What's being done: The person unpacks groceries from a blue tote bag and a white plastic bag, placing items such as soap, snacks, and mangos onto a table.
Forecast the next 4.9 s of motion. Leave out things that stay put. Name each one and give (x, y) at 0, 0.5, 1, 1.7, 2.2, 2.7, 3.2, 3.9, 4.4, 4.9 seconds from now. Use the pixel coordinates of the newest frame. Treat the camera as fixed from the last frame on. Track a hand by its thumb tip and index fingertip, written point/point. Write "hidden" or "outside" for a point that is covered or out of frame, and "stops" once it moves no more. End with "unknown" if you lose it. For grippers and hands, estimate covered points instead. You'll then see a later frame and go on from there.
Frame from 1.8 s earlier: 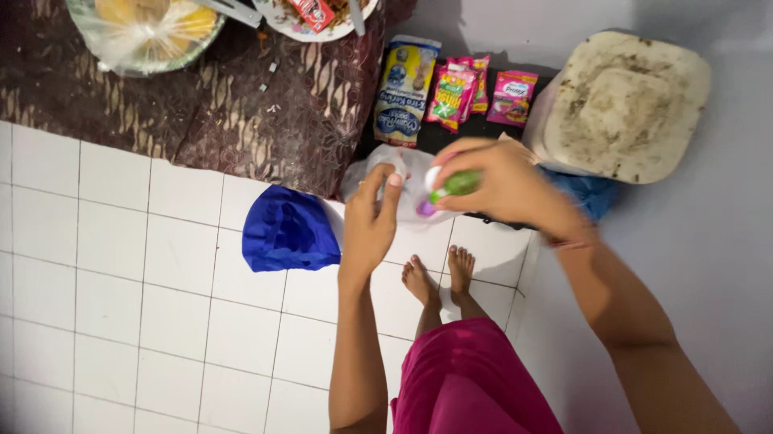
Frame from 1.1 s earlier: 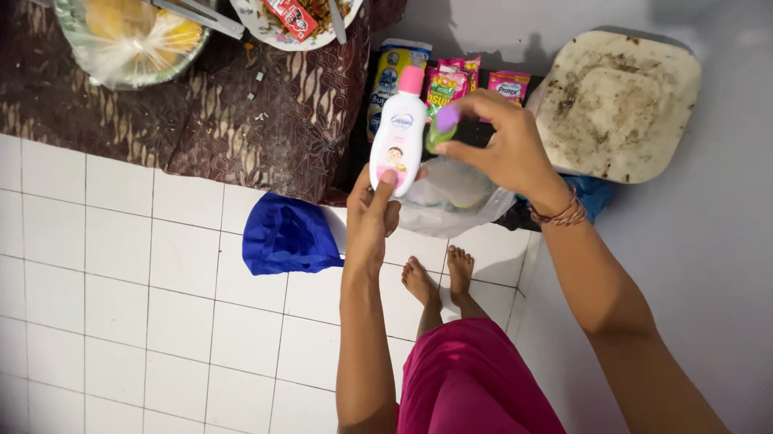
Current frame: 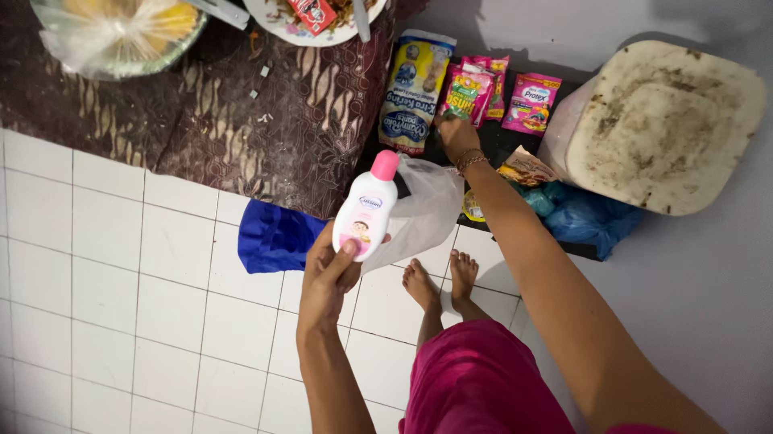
white baby lotion bottle with pink cap: (366, 210) (409, 192) (487, 112) (454, 143) stops
white plastic bag: (419, 207) (440, 215) (424, 260) (386, 269) (432, 296) (528, 347) (451, 286) (461, 255) hidden hidden
left hand: (356, 239)/(362, 219) (397, 229)/(399, 217) (372, 254)/(381, 258) (379, 303)/(384, 304) (436, 330)/(434, 328) (506, 359)/(499, 344) (463, 319)/(468, 334) (430, 276)/(430, 272) (431, 210)/(431, 203) (413, 206)/(401, 192)
right hand: (443, 130)/(438, 123) (440, 141)/(426, 131) (488, 118)/(488, 102) (453, 153)/(452, 139) (509, 201)/(507, 196) (553, 291)/(551, 279) (497, 307)/(497, 287) (476, 267)/(471, 249) (473, 194)/(472, 184) (480, 199)/(473, 195)

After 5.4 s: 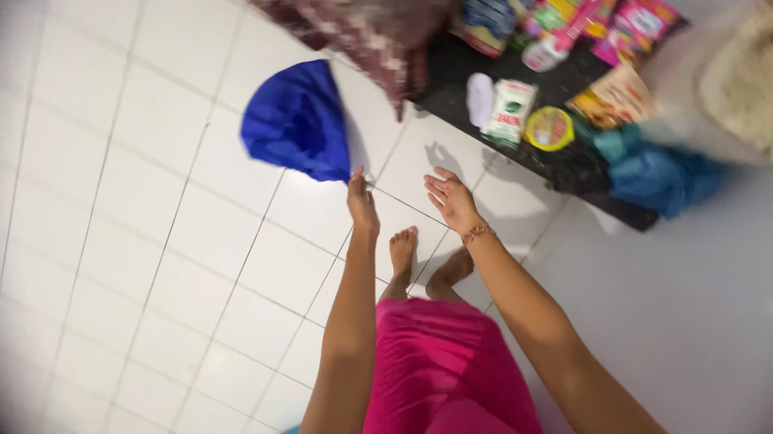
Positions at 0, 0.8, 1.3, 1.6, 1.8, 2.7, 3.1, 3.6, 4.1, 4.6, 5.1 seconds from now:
blue tote bag: (298, 123) (286, 117) (287, 112) (251, 166) (217, 215) outside outside outside outside (267, 221) (289, 135)
light blue plastic bag: hidden hidden hidden hidden hidden hidden (11, 322) outside hidden hidden (218, 98)
left hand: (352, 180)/(360, 168) (284, 163)/(265, 151) (241, 139)/(248, 135) (190, 160)/(198, 152) (126, 214)/(145, 197) unknown
right hand: (442, 184)/(435, 169) (279, 141)/(263, 118) (292, 144)/(285, 114) (257, 155)/(244, 112) (223, 181)/(198, 161) unknown

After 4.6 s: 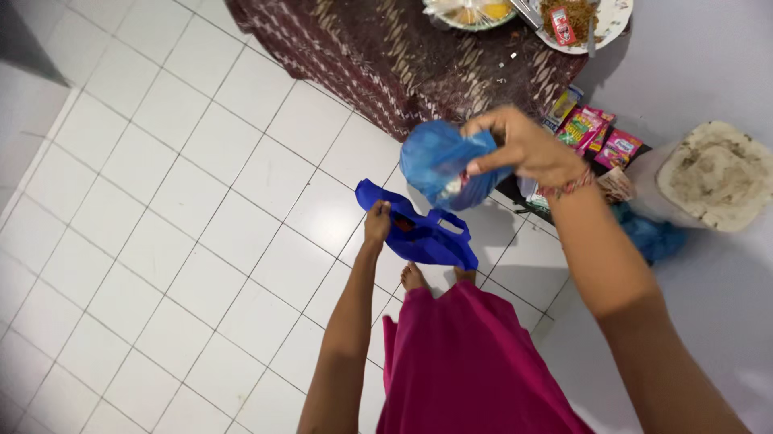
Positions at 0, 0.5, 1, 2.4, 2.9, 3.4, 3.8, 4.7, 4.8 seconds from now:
blue tote bag: (419, 233) (402, 202) (389, 214) stops
light blue plastic bag: (449, 164) (446, 164) (435, 161) (397, 176) (424, 195) (410, 183) (439, 204) (420, 183) (410, 154)
clear bag of colorful snacks: (454, 187) (449, 191) (439, 185) (385, 181) (456, 129) (476, 137) (463, 143) (428, 115) (415, 75)
left hand: (387, 199)/(389, 205) (399, 200)/(399, 200) (423, 164)/(423, 149) (364, 155)/(376, 150) (362, 131)/(380, 149) (429, 168)/(434, 122) (439, 155)/(423, 128) (401, 125)/(394, 116) (376, 104)/(386, 106)
right hand: (469, 171)/(473, 156) (458, 184)/(478, 171) (445, 177)/(458, 169) (388, 190)/(375, 152) (502, 131)/(501, 99) (534, 130)/(535, 88) (499, 132)/(499, 100) (453, 84)/(449, 85) (438, 39)/(435, 45)

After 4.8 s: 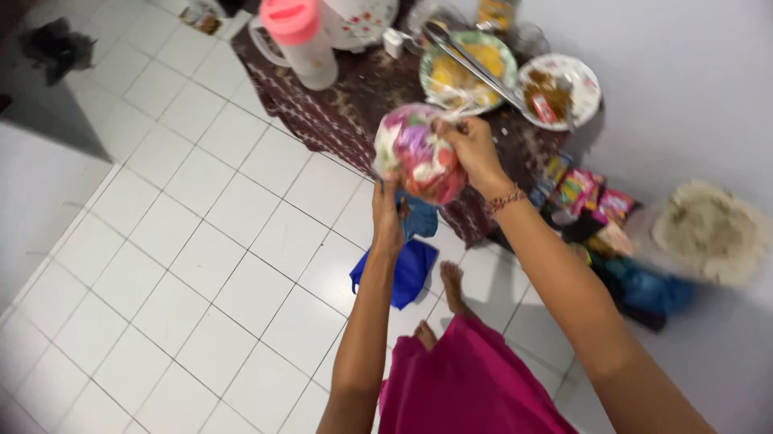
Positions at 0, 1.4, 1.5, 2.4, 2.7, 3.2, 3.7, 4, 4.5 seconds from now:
light blue plastic bag: (418, 217) (346, 137) (355, 153) (389, 224) (389, 212) (419, 194) (429, 195) (413, 190) (382, 197)
clear bag of colorful snacks: (420, 153) (390, 64) stops
left hand: (388, 176)/(397, 177) (322, 116)/(330, 128) (333, 133)/(339, 136) (436, 182)/(426, 195) (451, 183)/(440, 191) (366, 166)/(361, 178) (371, 172)/(373, 178) (350, 189)/(355, 194) (319, 195)/(326, 197)
right hand: (437, 127)/(436, 131) (333, 189)/(329, 186) (337, 195)/(333, 189) (408, 208)/(394, 211) (455, 193)/(442, 192) (425, 165)/(406, 168) (430, 180)/(412, 173) (418, 205)/(413, 185) (511, 176)/(420, 168)

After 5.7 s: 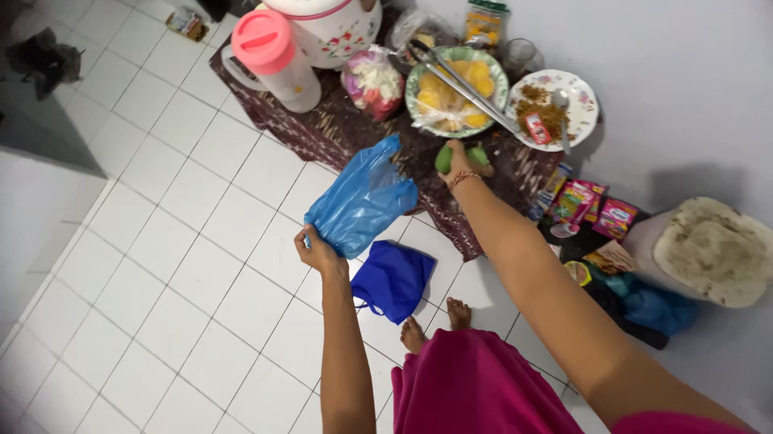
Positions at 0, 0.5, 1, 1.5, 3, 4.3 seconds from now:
light blue plastic bag: (360, 203) (347, 210) (370, 216) (383, 219) (534, 286) hidden
green mango: (477, 157) (472, 157) (468, 160) (468, 170) stops
left hand: (306, 226)/(309, 228) (292, 234)/(296, 237) (313, 229)/(316, 233) (325, 233)/(329, 234) (527, 303)/(515, 293) (508, 278)/(510, 274)
right hand: (442, 133)/(469, 148) (450, 143)/(489, 167) (465, 155)/(490, 168) (460, 194)/(467, 178) (555, 298)/(544, 289) (583, 268)/(580, 265)

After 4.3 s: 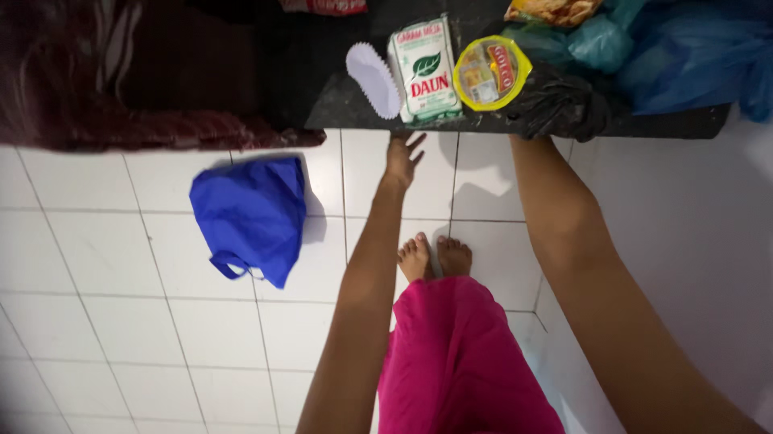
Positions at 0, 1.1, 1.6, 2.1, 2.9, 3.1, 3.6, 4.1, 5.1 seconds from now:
blue tote bag: (251, 217) (251, 217) (223, 221) (171, 289) (169, 280) (152, 311) outside outside outside
left hand: (401, 132)/(406, 120) (227, 309)/(229, 295) (241, 269)/(238, 264) (193, 336)/(183, 337) (150, 364)/(130, 349) outside/(5, 418) unknown
right hand: (515, 44)/(508, 41) (74, 359)/(79, 311) (173, 292)/(167, 273) outside/(28, 373) outside outside outside/(30, 424) outside unknown

